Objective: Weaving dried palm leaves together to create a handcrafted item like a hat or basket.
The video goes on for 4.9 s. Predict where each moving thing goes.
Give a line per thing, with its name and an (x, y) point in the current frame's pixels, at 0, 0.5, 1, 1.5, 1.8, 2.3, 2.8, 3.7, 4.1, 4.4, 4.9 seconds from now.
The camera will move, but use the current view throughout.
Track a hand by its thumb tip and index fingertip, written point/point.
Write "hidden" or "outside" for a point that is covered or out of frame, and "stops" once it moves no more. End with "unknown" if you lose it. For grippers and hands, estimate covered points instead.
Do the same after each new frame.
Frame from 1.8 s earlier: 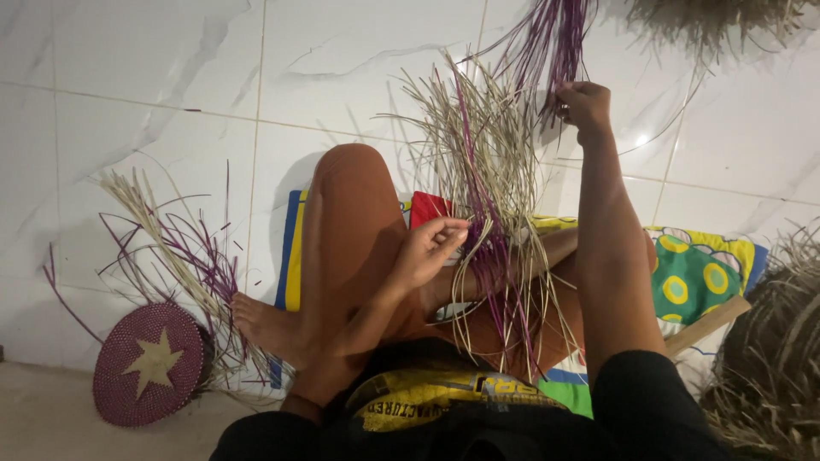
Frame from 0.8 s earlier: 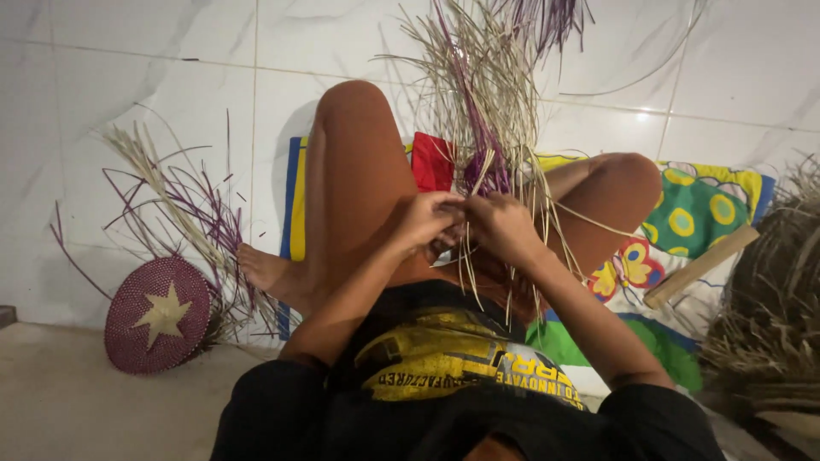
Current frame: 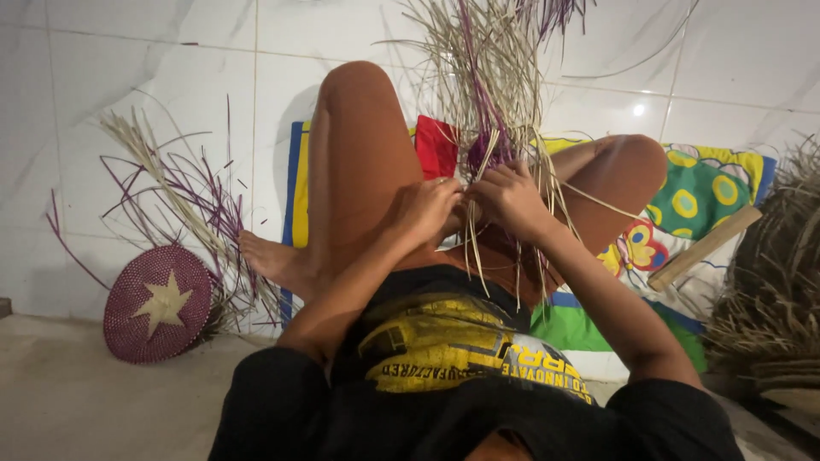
unfinished cream and purple palm weaving: (491, 149) (491, 149) (491, 149) (491, 149) (491, 149) (491, 149) (491, 149) (491, 149) (501, 159) (498, 166) (493, 164)
purple palm strip: (479, 160) (502, 161) (499, 143) (495, 125) (599, 120) (624, 106) (542, 99) (583, 129) (810, 163) (744, 120) (744, 120)
left hand: (458, 197)/(457, 197) (451, 188)/(453, 187) (404, 148)/(401, 148) (482, 129)/(479, 126) (477, 151)/(473, 150) (417, 167)/(418, 170) (530, 122)/(532, 123) (473, 117)/(480, 122) (493, 135)/(480, 134) (494, 138)/(466, 160) (491, 140)/(473, 160)
right hand: (471, 194)/(476, 191) (532, 157)/(532, 145) (787, 94)/(782, 58) (494, 134)/(494, 134) (488, 145)/(499, 140) (710, 86)/(713, 99) (542, 105)/(538, 113) (650, 138)/(647, 130) (708, 227)/(689, 227) (668, 100)/(686, 85) (529, 34)/(536, 35)

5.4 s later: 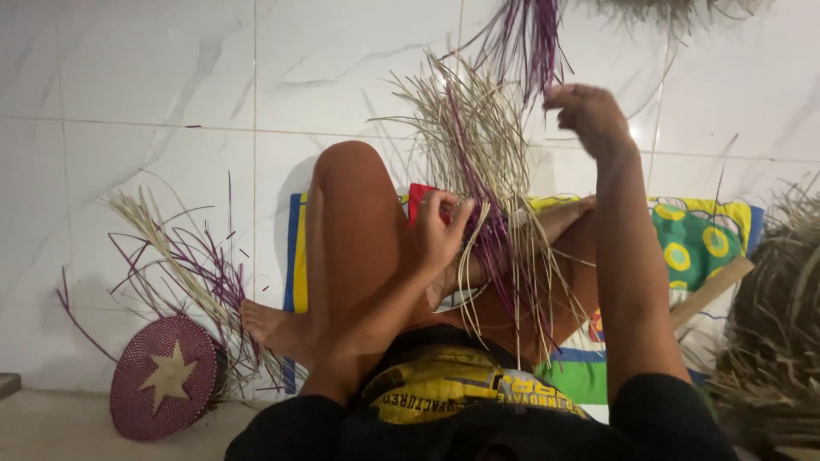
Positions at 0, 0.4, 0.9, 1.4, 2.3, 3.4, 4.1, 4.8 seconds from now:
purple palm strip: (548, 77) (479, 214) (455, 238) (633, 156) (582, 185) (523, 183) (505, 187) (554, 191)
left hand: (474, 204)/(457, 201) (462, 240)/(459, 233) (442, 250)/(445, 250) (398, 246)/(400, 239) (458, 206)/(459, 208) (498, 208)/(499, 207) (387, 172)/(386, 173) (484, 201)/(471, 200)
right hand: (553, 96)/(552, 96) (470, 236)/(479, 223) (460, 232)/(464, 228) (768, 135)/(765, 138) (477, 206)/(481, 199) (523, 200)/(520, 205) (602, 203)/(599, 211) (493, 203)/(500, 198)

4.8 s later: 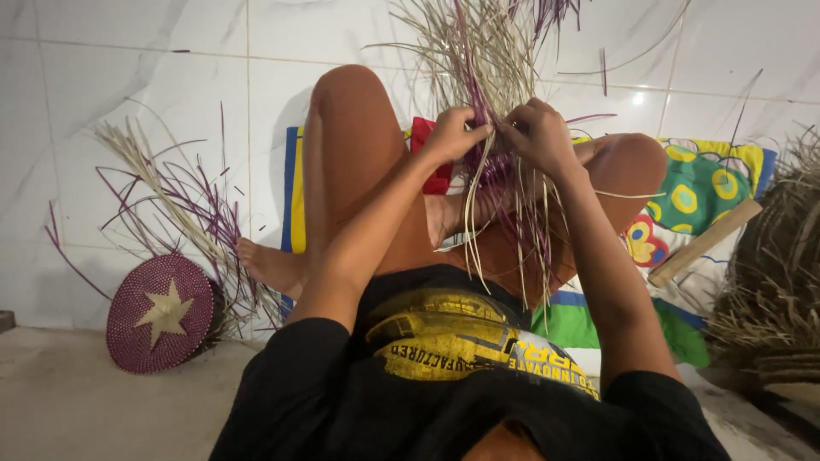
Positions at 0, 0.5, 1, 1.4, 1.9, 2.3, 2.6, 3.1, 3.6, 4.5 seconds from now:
purple palm strip: (570, 120) (563, 110) (560, 110) (538, 123) (539, 120) (559, 85) hidden hidden hidden hidden
right hand: (503, 132)/(511, 127) (496, 123)/(502, 119) (496, 126)/(501, 123) (493, 148)/(501, 150) (494, 151)/(495, 149) (515, 104)/(513, 107) (504, 139)/(514, 132) (481, 185)/(482, 178) (470, 156)/(470, 147) (500, 128)/(511, 129)

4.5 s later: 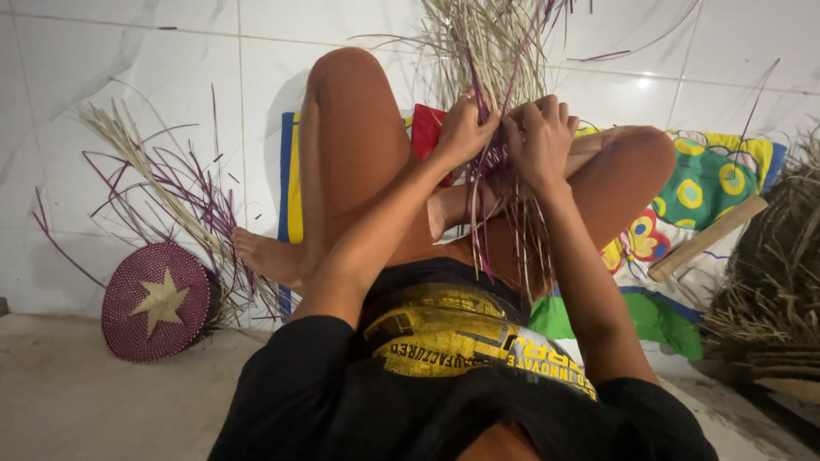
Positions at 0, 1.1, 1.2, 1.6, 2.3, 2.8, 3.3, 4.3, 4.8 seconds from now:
left hand: (505, 111)/(484, 126) (481, 96)/(482, 112) (471, 97)/(478, 111) (475, 95)/(470, 102) (481, 83)/(478, 89) (463, 119)/(471, 117) (473, 122)/(471, 120) (476, 124)/(476, 118) (481, 118)/(482, 113)

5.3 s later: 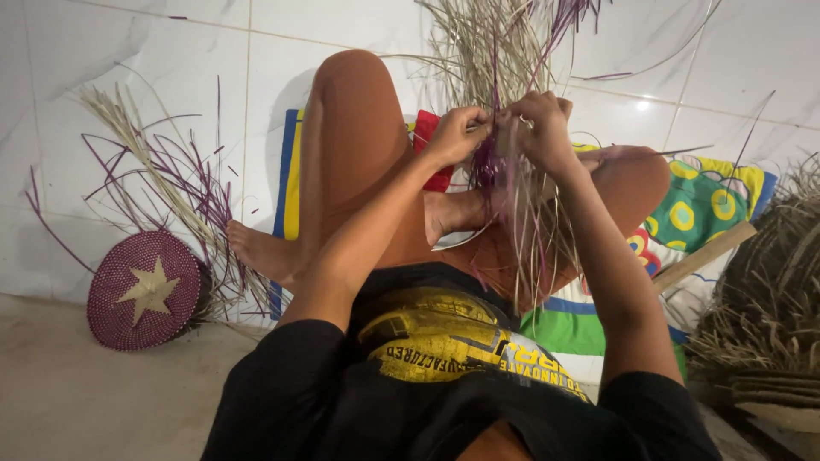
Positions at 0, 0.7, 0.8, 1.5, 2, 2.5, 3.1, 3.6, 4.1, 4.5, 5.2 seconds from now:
left hand: (492, 128)/(492, 125) (495, 130)/(494, 124) (495, 129)/(494, 123) (496, 124)/(495, 118) (500, 127)/(500, 120) (503, 130)/(503, 124) stops
right hand: (511, 127)/(506, 117) (494, 127)/(517, 124) (501, 132)/(513, 131) (507, 136)/(515, 141) (503, 124)/(517, 119) (507, 126)/(518, 120) (511, 123)/(516, 123) (514, 142)/(518, 148) (517, 123)/(522, 110) (511, 151)/(517, 148) (519, 150)/(525, 151)

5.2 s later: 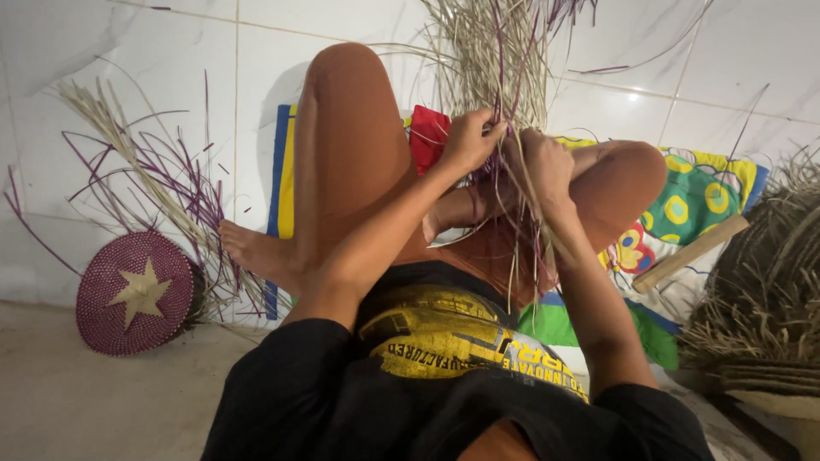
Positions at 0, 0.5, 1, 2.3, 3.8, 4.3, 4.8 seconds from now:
left hand: (506, 126)/(500, 127) (506, 129)/(501, 127) (501, 129)/(499, 129) (479, 134)/(474, 132) (505, 136)/(497, 134) (503, 125)/(490, 143) (494, 120)/(478, 117)
right hand: (517, 146)/(522, 148) (530, 92)/(525, 109) (532, 90)/(524, 97) (499, 133)/(509, 136) outside outside (564, 48)/(565, 49)

